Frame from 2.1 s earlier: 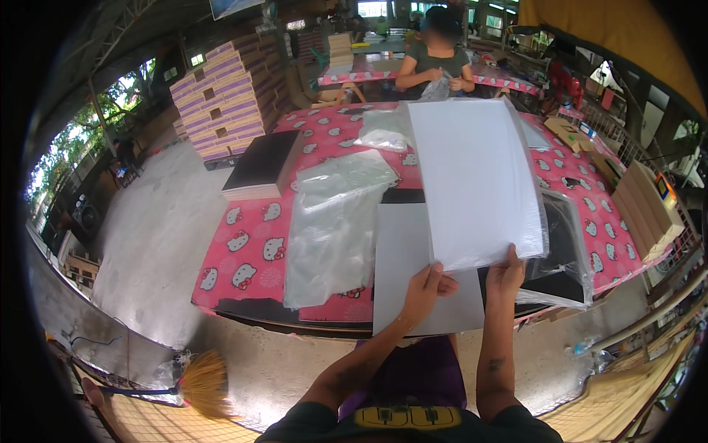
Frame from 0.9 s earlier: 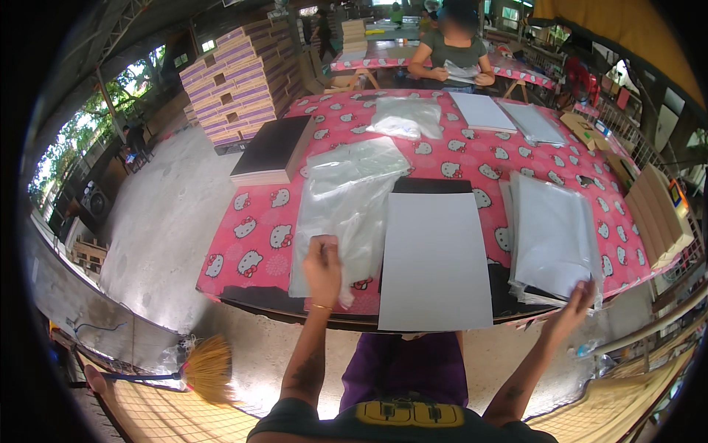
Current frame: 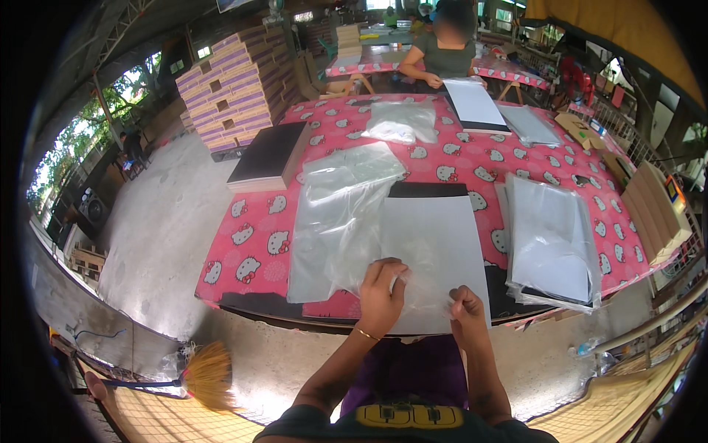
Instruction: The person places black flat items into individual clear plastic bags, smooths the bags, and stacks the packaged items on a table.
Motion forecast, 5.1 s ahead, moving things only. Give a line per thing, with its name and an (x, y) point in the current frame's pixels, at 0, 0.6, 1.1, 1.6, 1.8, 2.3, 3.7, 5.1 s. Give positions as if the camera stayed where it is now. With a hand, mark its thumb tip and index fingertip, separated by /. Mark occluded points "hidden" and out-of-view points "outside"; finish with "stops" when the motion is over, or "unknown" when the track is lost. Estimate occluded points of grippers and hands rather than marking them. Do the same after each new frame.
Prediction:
black and white board: (434, 260) (434, 260) (434, 260) (434, 260) (434, 260) (434, 260) (434, 260) (451, 264)
clear plastic bag: (393, 253) (437, 287) (442, 320) (455, 282) (436, 272) (472, 336) (431, 323) (453, 263)
left hand: (407, 278)/(404, 269) (380, 274)/(378, 275) (431, 305)/(449, 272) (403, 300)/(407, 280) (388, 291)/(378, 272) (406, 351)/(409, 338) (357, 293)/(366, 297) (342, 257)/(345, 235)
right hand: (449, 302)/(455, 307) (513, 286)/(513, 277) (453, 340)/(447, 335) (509, 290)/(507, 271) (500, 296)/(506, 300) (531, 304)/(514, 315) (498, 348)/(490, 346) (551, 270)/(541, 244)

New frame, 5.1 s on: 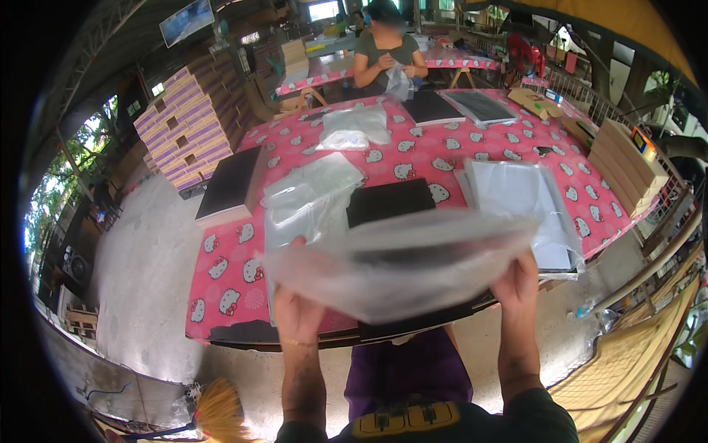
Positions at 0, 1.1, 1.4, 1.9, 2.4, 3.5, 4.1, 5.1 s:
black and white board: (404, 266) (401, 194) (393, 188) (385, 168) (465, 172) (512, 215) stops
clear plastic bag: (404, 266) (398, 194) (390, 189) (382, 169) (465, 174) (512, 215) stops
clear plastic bag: (308, 210) (308, 210) (308, 210) (308, 210) (308, 210) (326, 263) (360, 284) (408, 264)
left hand: (300, 279)/(298, 257) (331, 283)/(337, 276) (355, 255)/(352, 246) (375, 246)/(372, 236) (402, 288)/(406, 287) (395, 292)/(397, 281) (366, 291)/(367, 289) (384, 323)/(402, 310)
right hand: (517, 248)/(501, 223) (474, 263)/(468, 260) (469, 261)/(462, 258) (468, 250)/(457, 237) (508, 234)/(508, 225) (402, 311)/(400, 290) (420, 296)/(414, 294) (460, 263)/(456, 242)

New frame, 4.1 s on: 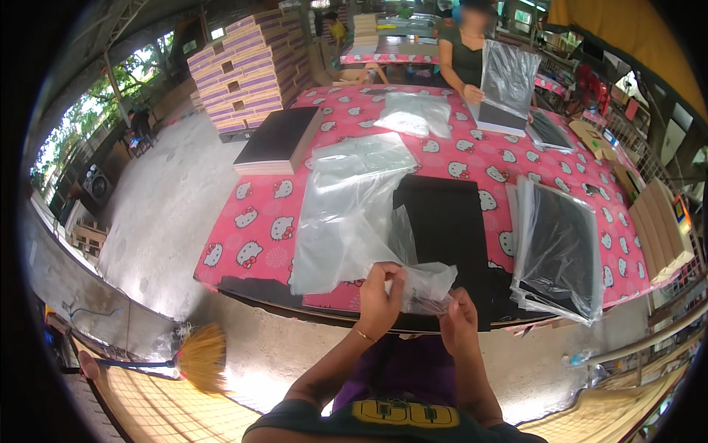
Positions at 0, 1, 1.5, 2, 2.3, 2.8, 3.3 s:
clear plastic bag: (407, 271) (462, 266) (425, 308) (402, 321) (429, 315) (414, 312) (415, 327)
left hand: (403, 279)/(405, 278) (415, 315)/(436, 307) (367, 292)/(350, 300) (380, 276)/(389, 293) (376, 291)/(380, 301) (381, 291)/(388, 296) (361, 298)/(376, 292)
right hand: (456, 298)/(450, 295) (498, 277)/(501, 256) (495, 309)/(498, 313) (487, 335)/(472, 321) (515, 316)/(501, 322) (476, 350)/(465, 340) (472, 362)/(458, 349)

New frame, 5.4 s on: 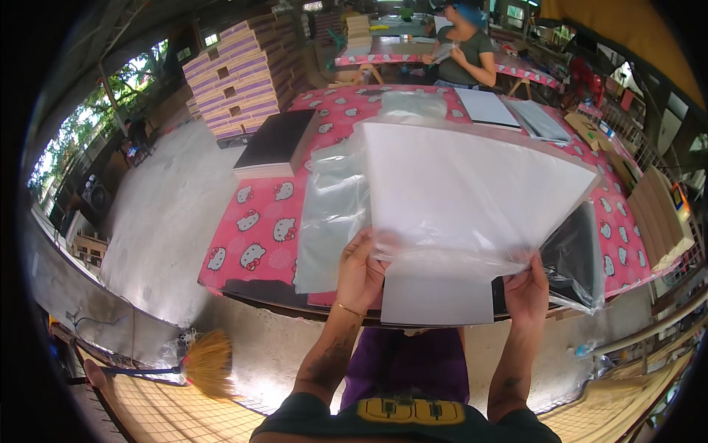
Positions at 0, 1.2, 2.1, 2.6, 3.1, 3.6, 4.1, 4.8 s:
black and white board: (465, 194) (503, 164) (548, 225) (545, 232) stops
clear plastic bag: (465, 197) (504, 166) (548, 225) (545, 232) stops
clear plastic bag: (335, 219) (335, 219) (348, 207) (374, 246) (400, 253) (419, 308) (416, 287) (423, 334)
left hand: (370, 236)/(378, 228) (453, 238)/(453, 226) (343, 237)/(340, 240) (436, 287)/(441, 272) (419, 278)/(412, 276) (426, 286)/(421, 285) (385, 263)/(382, 262) (419, 319)/(424, 320)
right hand: (540, 256)/(531, 240) (538, 264)/(527, 253) (581, 279)/(579, 275) (440, 298)/(435, 288) (457, 297)/(458, 286) (448, 300)/(451, 283) (471, 313)/(466, 291) (440, 336)/(439, 326)

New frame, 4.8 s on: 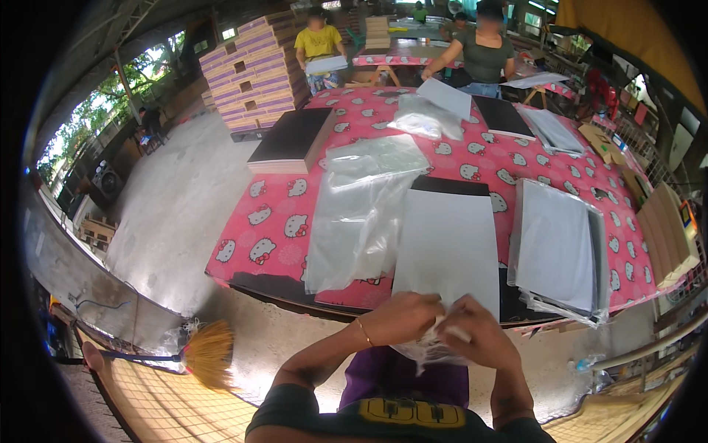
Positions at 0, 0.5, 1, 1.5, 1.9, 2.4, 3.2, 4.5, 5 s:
black and white board: (448, 253) (448, 253) (448, 253) (448, 253) (448, 253) (448, 253) (449, 264) (440, 202) (410, 148)
clear plastic bag: (431, 338) (447, 282) (471, 339) (464, 329) (450, 327) (427, 324) (446, 345) (446, 206) (421, 151)
left hand: (428, 323)/(433, 324) (392, 288)/(389, 276) (410, 330)/(410, 328) (404, 328)/(411, 330) (386, 329)/(396, 326) (362, 310)/(383, 296) (385, 343)/(386, 324) (382, 236)/(381, 222) (373, 218)/(377, 216)
right hand: (447, 341)/(447, 331) (501, 301)/(512, 292) (538, 304)/(520, 301) (535, 311)/(527, 301) (524, 316)/(508, 308) (502, 352)/(493, 341) (502, 338)/(503, 329) (498, 256)/(499, 248) (532, 257)/(527, 245)

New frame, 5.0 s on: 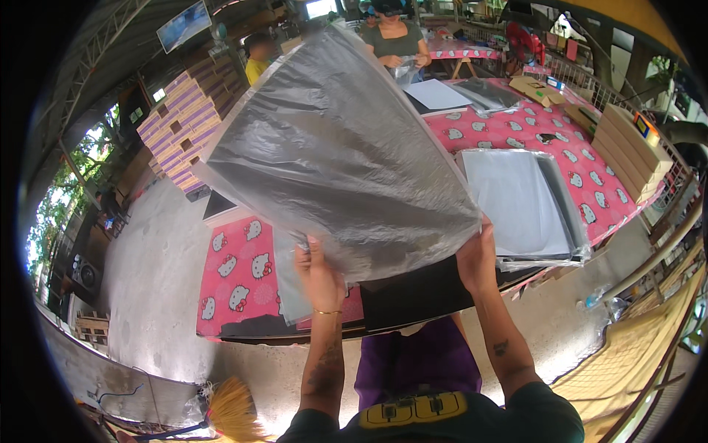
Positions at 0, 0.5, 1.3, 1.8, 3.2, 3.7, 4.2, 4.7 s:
black and white board: (337, 161) (444, 166) (524, 201) stops
clear plastic bag: (337, 163) (445, 168) (528, 196) (528, 196) (544, 198) (549, 205) (541, 203) (539, 201)
left hand: (315, 238)/(319, 235) (415, 267)/(427, 272) (317, 278)/(313, 278) (298, 270)/(297, 278) (541, 256)/(542, 232) (537, 256)/(529, 243) stops
right hand: (483, 224)/(474, 214) (524, 211)/(527, 201) (526, 225)/(545, 207) (474, 243)/(488, 216) (570, 247)/(575, 241) (595, 235)/(597, 225) (591, 238)/(591, 233) (581, 226)/(583, 225)

